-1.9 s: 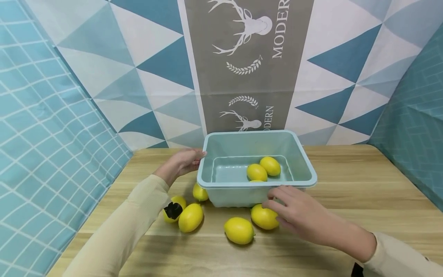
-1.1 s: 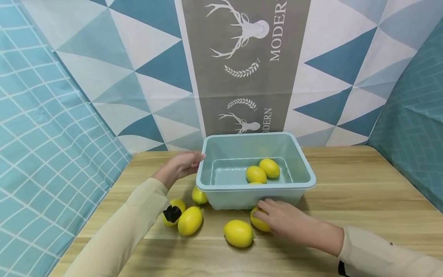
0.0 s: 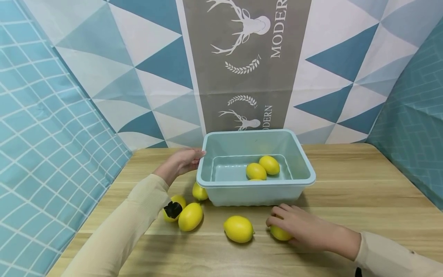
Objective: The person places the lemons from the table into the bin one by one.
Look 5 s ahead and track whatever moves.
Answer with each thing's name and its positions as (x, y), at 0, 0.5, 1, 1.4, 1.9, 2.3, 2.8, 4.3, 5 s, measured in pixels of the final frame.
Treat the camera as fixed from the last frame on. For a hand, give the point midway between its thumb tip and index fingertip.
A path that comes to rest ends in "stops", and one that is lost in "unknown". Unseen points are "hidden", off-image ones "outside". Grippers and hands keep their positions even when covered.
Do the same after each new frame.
yellow lemon: (281, 230) (282, 233) (284, 234) (285, 233) (285, 230) (286, 227) (285, 227) (289, 195) (289, 167)
right hand: (275, 237) (275, 237) (278, 241) (278, 241) (280, 237) (281, 235) (279, 235) (284, 203) (281, 176)

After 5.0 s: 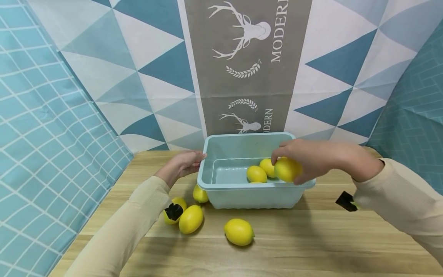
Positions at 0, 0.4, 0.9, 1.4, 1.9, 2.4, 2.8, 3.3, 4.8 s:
yellow lemon: (289, 169) (284, 161) (278, 154) (272, 149) (269, 149) (277, 162) (280, 176) stops
right hand: (281, 178) (278, 169) (273, 162) (266, 155) (264, 155) (269, 162) (267, 167) (260, 179) (228, 226)

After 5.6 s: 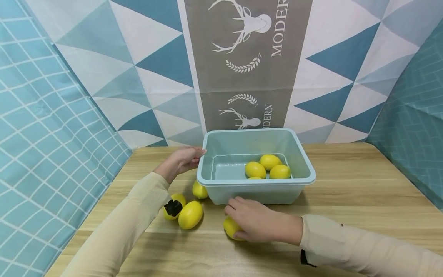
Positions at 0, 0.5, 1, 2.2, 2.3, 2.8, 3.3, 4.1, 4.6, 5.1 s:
yellow lemon: (236, 227) (233, 229) (236, 233) (264, 238) (266, 238) (272, 236) (274, 231) (276, 221) (277, 216) (281, 209)
right hand: (226, 228) (225, 238) (229, 242) (256, 244) (259, 245) (266, 244) (268, 239) (273, 228) (273, 225) (278, 217)

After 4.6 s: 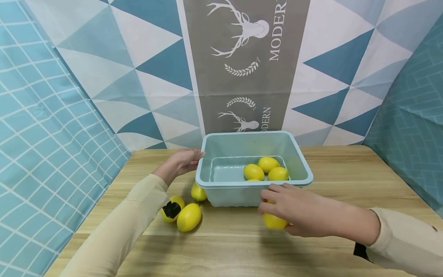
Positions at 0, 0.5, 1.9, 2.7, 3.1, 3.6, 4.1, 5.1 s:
yellow lemon: (276, 218) (279, 210) (289, 182) (286, 163) (282, 158) (274, 155) (270, 152) (231, 171)
right hand: (272, 227) (276, 219) (281, 190) (279, 172) (275, 166) (266, 161) (259, 157) (285, 147)

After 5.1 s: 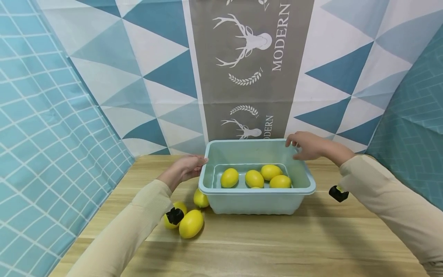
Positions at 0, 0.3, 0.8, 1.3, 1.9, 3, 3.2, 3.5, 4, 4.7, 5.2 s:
left hand: (204, 161) (204, 162) (204, 162) (204, 162) (202, 157) (180, 183) (179, 190) (176, 200) (173, 208) stops
right hand: (288, 154) (293, 153) (296, 158) stops

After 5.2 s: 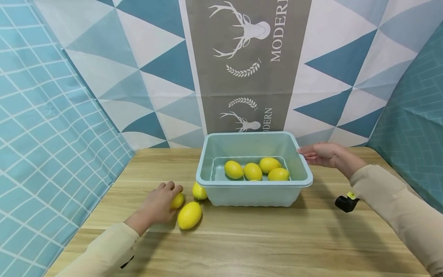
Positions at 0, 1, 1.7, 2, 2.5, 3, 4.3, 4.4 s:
yellow lemon: (175, 202) (172, 197) (174, 192) (175, 190) (174, 188) (176, 180) (187, 169) (188, 167)
left hand: (173, 202) (171, 197) (172, 193) (174, 191) (172, 190) (173, 184) (187, 172) (188, 171)

